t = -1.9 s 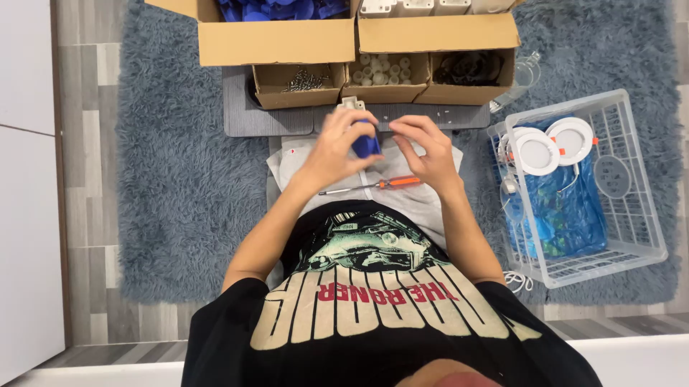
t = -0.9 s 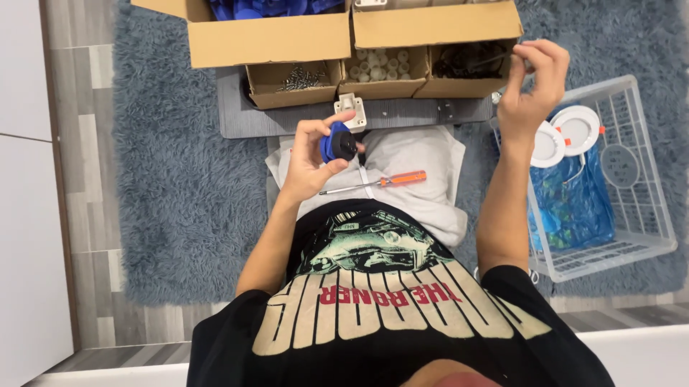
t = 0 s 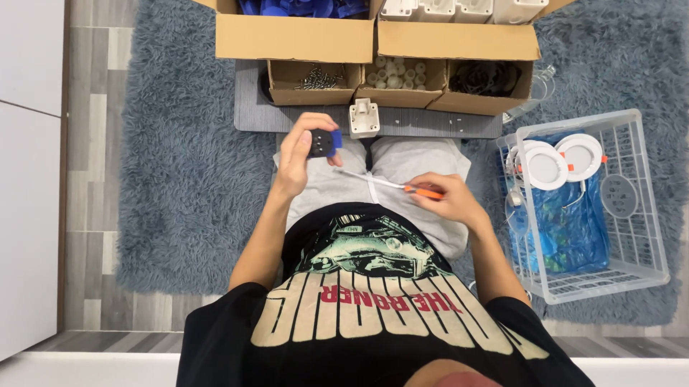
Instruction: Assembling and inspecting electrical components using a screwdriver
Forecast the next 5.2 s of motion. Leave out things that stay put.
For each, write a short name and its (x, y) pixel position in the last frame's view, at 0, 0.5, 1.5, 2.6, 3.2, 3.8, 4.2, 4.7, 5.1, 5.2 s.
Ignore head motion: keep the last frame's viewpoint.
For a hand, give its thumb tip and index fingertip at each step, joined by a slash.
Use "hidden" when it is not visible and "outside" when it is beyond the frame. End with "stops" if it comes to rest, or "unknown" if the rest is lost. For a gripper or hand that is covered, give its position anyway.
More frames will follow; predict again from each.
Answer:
blue and black socket with flip lid: (323, 143) (336, 150) (336, 144) (337, 143) (329, 144) (322, 144) (320, 141) (319, 140) stops
orange-handled screwdriver: (396, 185) (407, 178) (408, 175) (409, 176) (391, 182) (386, 180) (383, 179) stops
left hand: (303, 131)/(332, 128) (350, 142)/(351, 138) (356, 133)/(351, 139) (357, 132)/(353, 136) (348, 130)/(342, 143) (339, 129)/(338, 144) (338, 127)/(336, 141) (337, 124)/(335, 141) stops
right hand: (412, 197)/(410, 184) (419, 189)/(418, 180) (418, 190)/(417, 180) (418, 190)/(421, 179) (410, 189)/(398, 192) (396, 193)/(395, 182) (393, 193)/(390, 182) (396, 192)/(385, 187) (390, 194)/(384, 186) (390, 194)/(385, 187)

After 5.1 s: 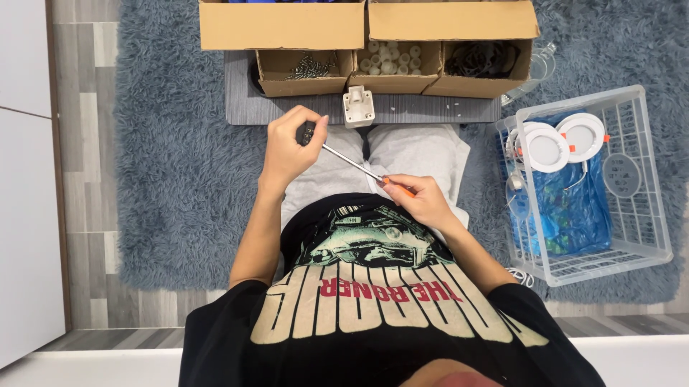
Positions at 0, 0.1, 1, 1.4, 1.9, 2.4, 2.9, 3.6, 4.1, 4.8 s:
right hand: (387, 186)/(381, 179) (387, 187)/(382, 179) (386, 189)/(385, 176) (386, 186)/(376, 187) (385, 190)/(373, 190) (379, 191)/(377, 179) (382, 192)/(372, 193) (386, 187)/(375, 191) (384, 190)/(378, 188) (386, 194)/(378, 186)

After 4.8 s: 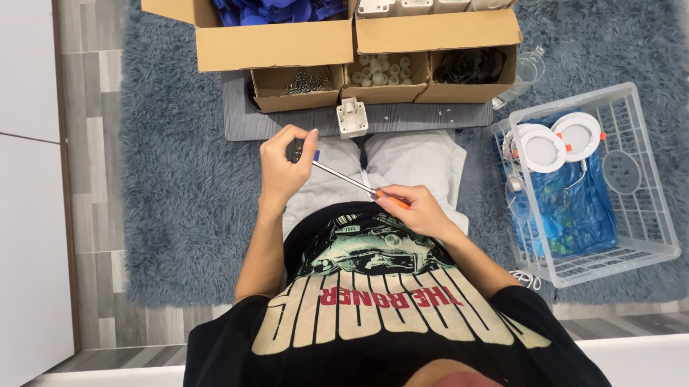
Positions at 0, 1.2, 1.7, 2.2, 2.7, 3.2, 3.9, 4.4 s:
blue and black socket with flip lid: (298, 151) (297, 145) (292, 145) (289, 149) (344, 165) (363, 181) (375, 180) (379, 180)
orange-handled screwdriver: (366, 188) (362, 189) (358, 183) (363, 186) (430, 206) stops
left hand: (314, 131)/(313, 148) (312, 124)/(311, 146) (306, 126)/(305, 144) (316, 153)/(298, 139) (365, 175)/(360, 154) (363, 164)/(378, 168) (343, 149)/(342, 140) (337, 149)/(340, 142)
right hand: (381, 200)/(373, 192) (376, 201)/(371, 192) (374, 196)/(369, 186) (379, 198)/(377, 186) (371, 190)/(372, 160) (354, 196)/(364, 158) (363, 197)/(368, 159) (368, 197)/(373, 160)

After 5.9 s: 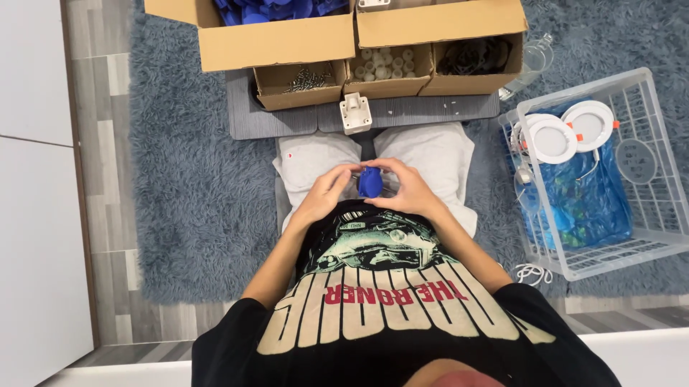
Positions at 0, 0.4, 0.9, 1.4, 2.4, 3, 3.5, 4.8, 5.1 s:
blue and black socket with flip lid: (370, 182) (365, 178) (367, 185) (370, 182) (362, 170) (364, 175) (358, 168) (358, 169) (364, 172)
left hand: (350, 174)/(362, 167) (350, 159)/(369, 152) (353, 160)/(378, 166) (367, 166)/(380, 163) (370, 190)/(366, 152) (371, 187)/(370, 161) (364, 176)/(362, 153) (368, 184)/(362, 156) (368, 189)/(371, 160)
right hand: (366, 202)/(368, 165) (357, 194)/(365, 160) (396, 165)/(379, 164) (356, 199)/(367, 164) (370, 179)/(374, 157) (373, 174)/(370, 159) (365, 179)/(366, 170) stops

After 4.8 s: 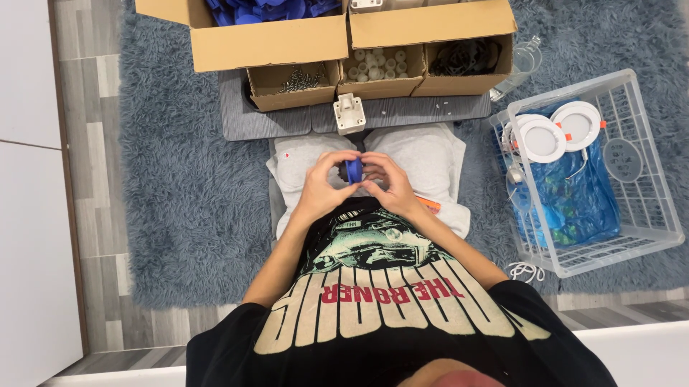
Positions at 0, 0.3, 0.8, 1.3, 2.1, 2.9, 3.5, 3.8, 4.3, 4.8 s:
left hand: (364, 184)/(357, 157) (364, 189)/(366, 160) (362, 193)/(366, 153) (363, 178)/(367, 155) (359, 171)/(362, 155) (368, 178)/(360, 153) (371, 180)/(361, 154) (371, 180)/(361, 155) (372, 180)/(360, 155) (366, 175)/(361, 153)
right hand: (363, 179)/(362, 158) (362, 183)/(366, 158) (361, 190)/(366, 163) (359, 186)/(368, 163) (359, 184)/(376, 153) (359, 185)/(371, 150) (359, 186)/(369, 153) stops

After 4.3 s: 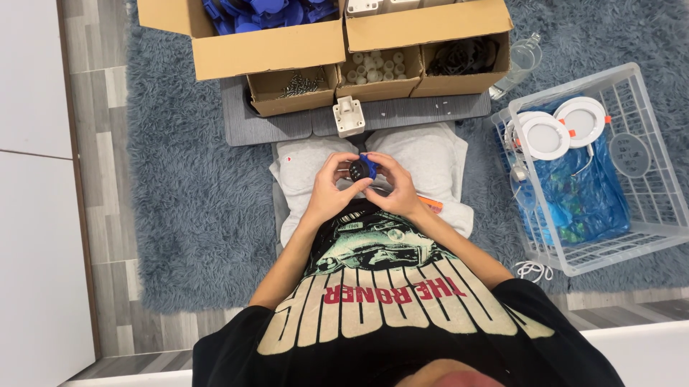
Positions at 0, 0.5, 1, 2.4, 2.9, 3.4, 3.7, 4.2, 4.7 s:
blue and black socket with flip lid: (363, 169) (363, 170) (361, 170) (347, 174) hidden hidden hidden hidden hidden
white plastic socket housing: (348, 117) (348, 117) (348, 117) (348, 117) (348, 117) (348, 117) (348, 117) (347, 121) (358, 129)
left hand: (371, 181)/(359, 156) (365, 176)/(360, 154) (368, 181)/(358, 155) (354, 172)/(353, 162) unknown
right hand: (360, 188)/(367, 155) (360, 187)/(369, 156) (371, 178)/(372, 155) (364, 181)/(368, 162) (359, 182)/(361, 162) (376, 144)/(377, 124) (379, 134)/(382, 115) (379, 132)/(377, 129) (390, 122)/(389, 119)

